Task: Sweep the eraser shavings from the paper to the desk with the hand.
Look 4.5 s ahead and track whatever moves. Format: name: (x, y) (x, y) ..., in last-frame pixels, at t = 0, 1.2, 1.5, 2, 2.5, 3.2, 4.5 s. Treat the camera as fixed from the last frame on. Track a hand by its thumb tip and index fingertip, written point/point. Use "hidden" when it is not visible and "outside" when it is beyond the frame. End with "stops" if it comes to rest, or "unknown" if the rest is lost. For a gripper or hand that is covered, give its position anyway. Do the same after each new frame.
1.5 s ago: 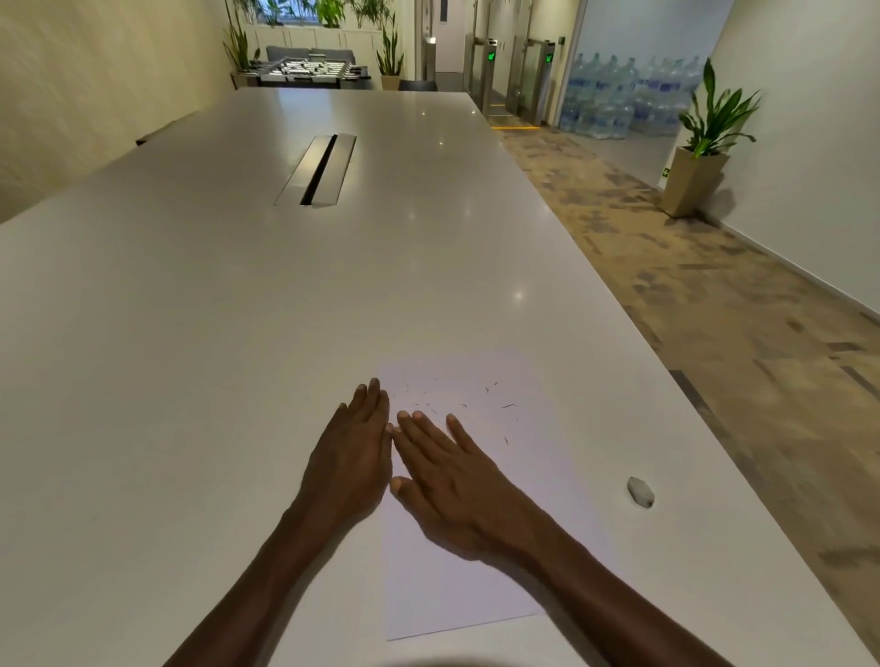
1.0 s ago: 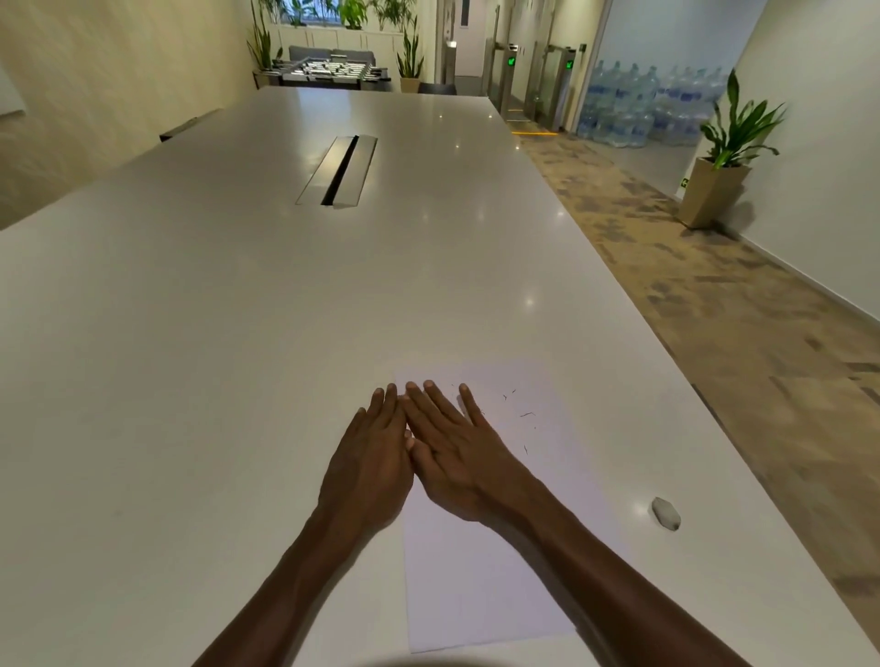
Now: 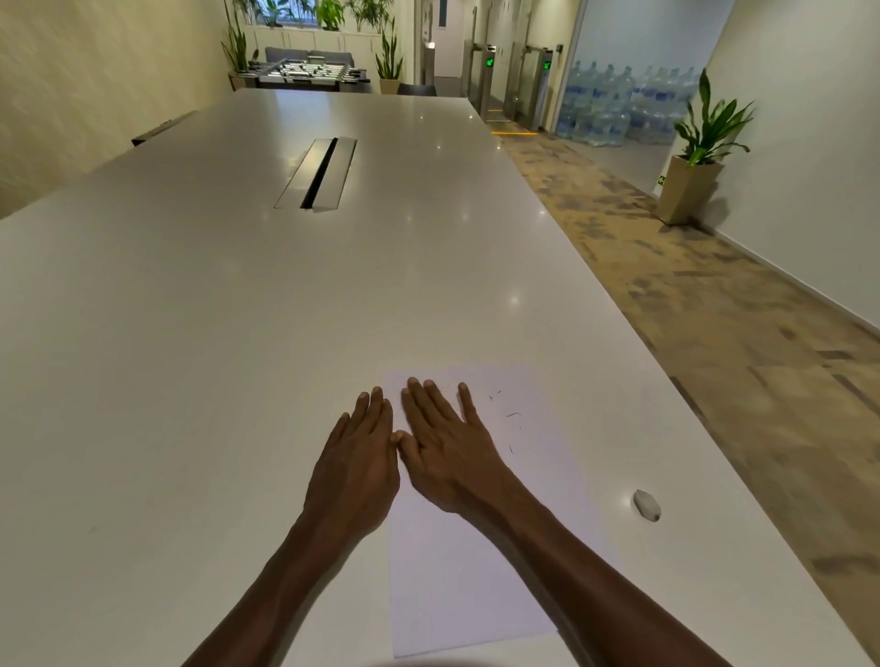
dark eraser shavings: (502, 411) (512, 412) (517, 404) (524, 391) (554, 403) stops
right hand: (405, 431)/(407, 386) (430, 441)/(433, 392) (509, 418)/(515, 375) (496, 448)/(489, 403) (505, 507)/(486, 448) (514, 410)/(507, 370) (578, 466)/(569, 456)

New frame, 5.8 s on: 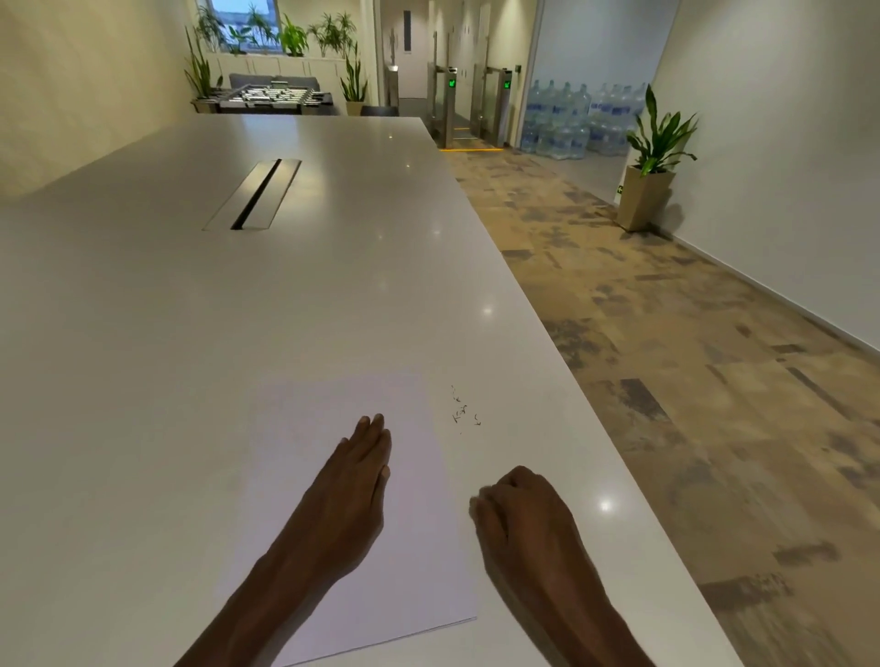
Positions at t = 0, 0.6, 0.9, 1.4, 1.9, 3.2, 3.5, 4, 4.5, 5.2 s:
dark eraser shavings: (462, 410) hidden hidden hidden hidden (526, 400) (535, 400) (551, 399) stops
left hand: (382, 470)/(386, 425) (379, 468)/(383, 429) (382, 469)/(383, 427) (383, 473)/(388, 430) (381, 472)/(387, 431) (424, 400)/(416, 375) stops
right hand: (483, 495)/(497, 528) (463, 442)/(454, 399) (436, 421)/(435, 382) (434, 429)/(440, 387) (467, 420)/(472, 377) (451, 420)/(458, 381) (484, 412)/(506, 375) (500, 442)/(482, 392) (523, 455)/(502, 405) (488, 420)/(478, 376)

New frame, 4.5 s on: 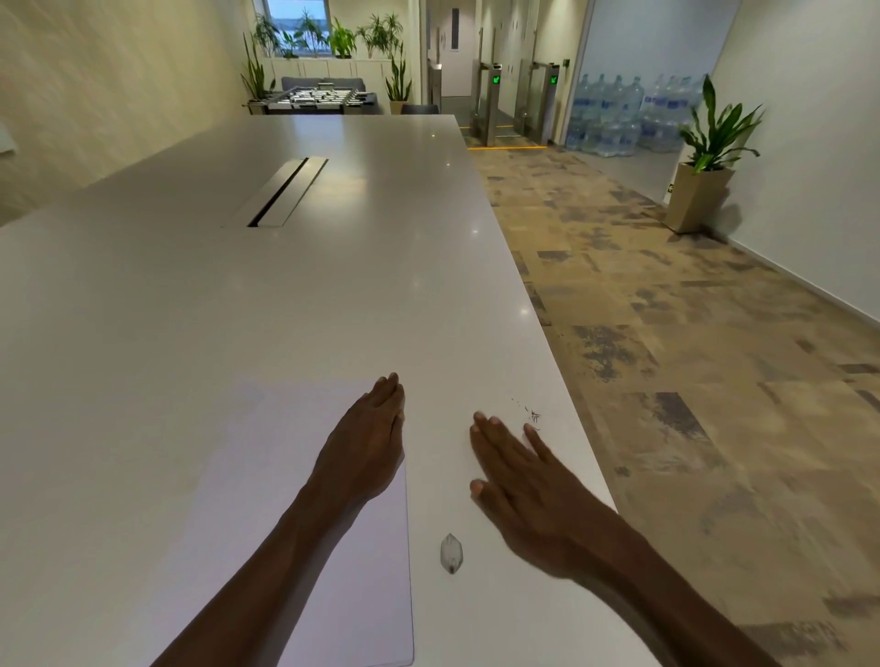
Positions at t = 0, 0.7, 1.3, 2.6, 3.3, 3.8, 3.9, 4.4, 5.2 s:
dark eraser shavings: (532, 415) (532, 415) hidden hidden (563, 420) stops
right hand: (483, 482)/(474, 423) (451, 439)/(457, 389) (473, 450)/(500, 394) (483, 418)/(508, 374) (496, 459)/(497, 403) (418, 449)/(422, 400) (426, 427)/(439, 382) (492, 437)/(506, 384) (532, 418)/(541, 430)

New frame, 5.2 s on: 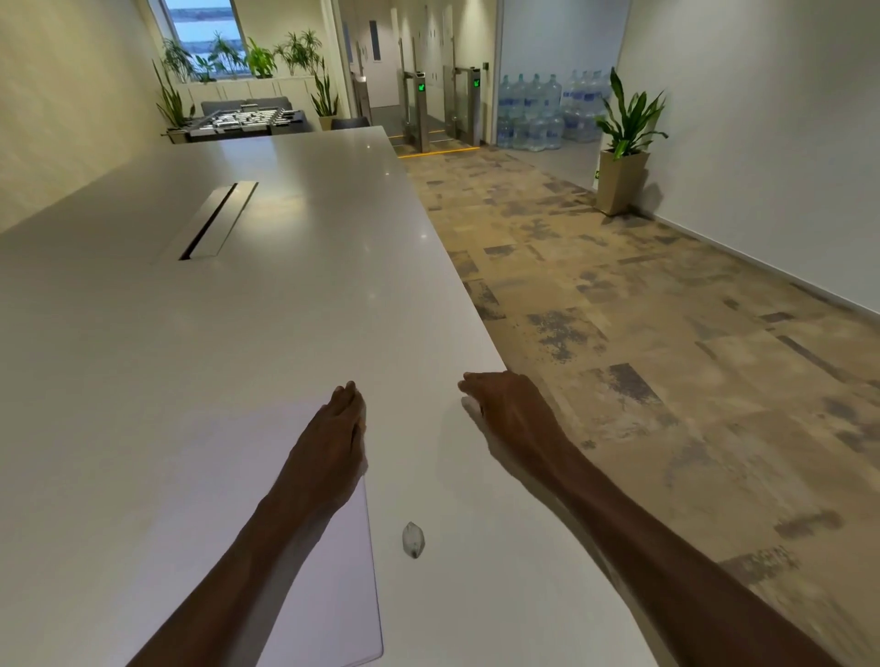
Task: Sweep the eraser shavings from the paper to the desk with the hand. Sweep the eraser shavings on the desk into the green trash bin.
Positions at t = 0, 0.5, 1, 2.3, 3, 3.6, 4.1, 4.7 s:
left hand: (355, 418)/(358, 388) (395, 402)/(389, 363) (448, 414)/(437, 375) (614, 420)/(620, 424) (589, 459)/(603, 481) (549, 516)/(560, 524) (523, 550)/(527, 553) (509, 559)/(507, 560)
right hand: (477, 403)/(487, 413) (466, 401)/(445, 365) (516, 423)/(522, 379) (682, 412)/(675, 423) (692, 420)/(684, 428) (625, 487)/(629, 500) (592, 523)/(597, 534) (558, 540)/(561, 541)

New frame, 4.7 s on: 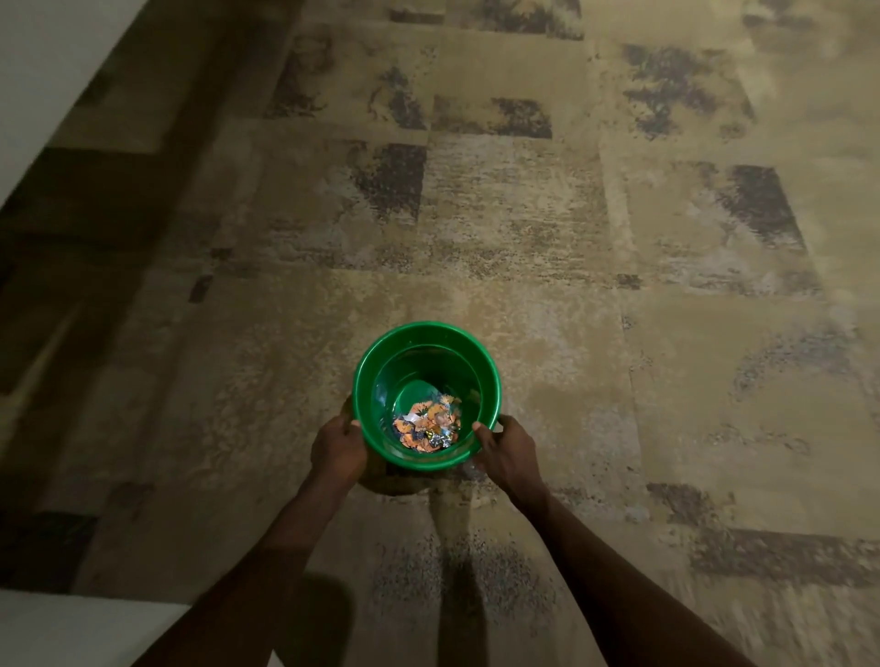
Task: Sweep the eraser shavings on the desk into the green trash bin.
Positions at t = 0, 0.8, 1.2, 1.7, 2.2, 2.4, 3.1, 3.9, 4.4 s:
green trash bin: (428, 396) (446, 343) (552, 146) hidden hidden hidden hidden hidden hidden
left hand: (355, 427)/(359, 427) (342, 396)/(360, 375) (264, 275)/(289, 239) unknown
right hand: (475, 423)/(486, 424) (517, 384)/(522, 379) (748, 251)/(738, 239) unknown

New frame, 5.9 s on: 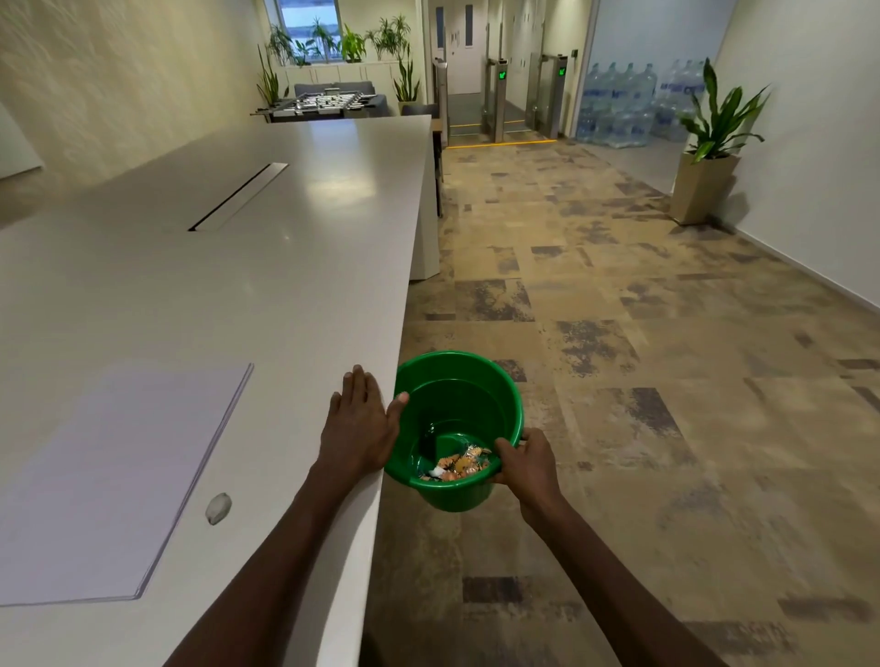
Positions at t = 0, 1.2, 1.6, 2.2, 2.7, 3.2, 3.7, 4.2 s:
green trash bin: (451, 425) (455, 426) (457, 425) (457, 426) (466, 426) (502, 443) (513, 456) (508, 491)
left hand: (399, 395)/(365, 371) (392, 393)/(342, 375) (453, 395)/(431, 383) (348, 388)/(316, 387) (458, 395)/(434, 383) (473, 414)/(463, 402) (449, 435)/(463, 448) (454, 480)/(466, 494)
right hand: (496, 444)/(505, 435) (501, 444)/(508, 435) (504, 442)/(513, 434) (505, 445)/(514, 436) (515, 446)/(522, 439) (553, 467)/(559, 457) (562, 481)/(563, 473) (549, 508)/(548, 500)

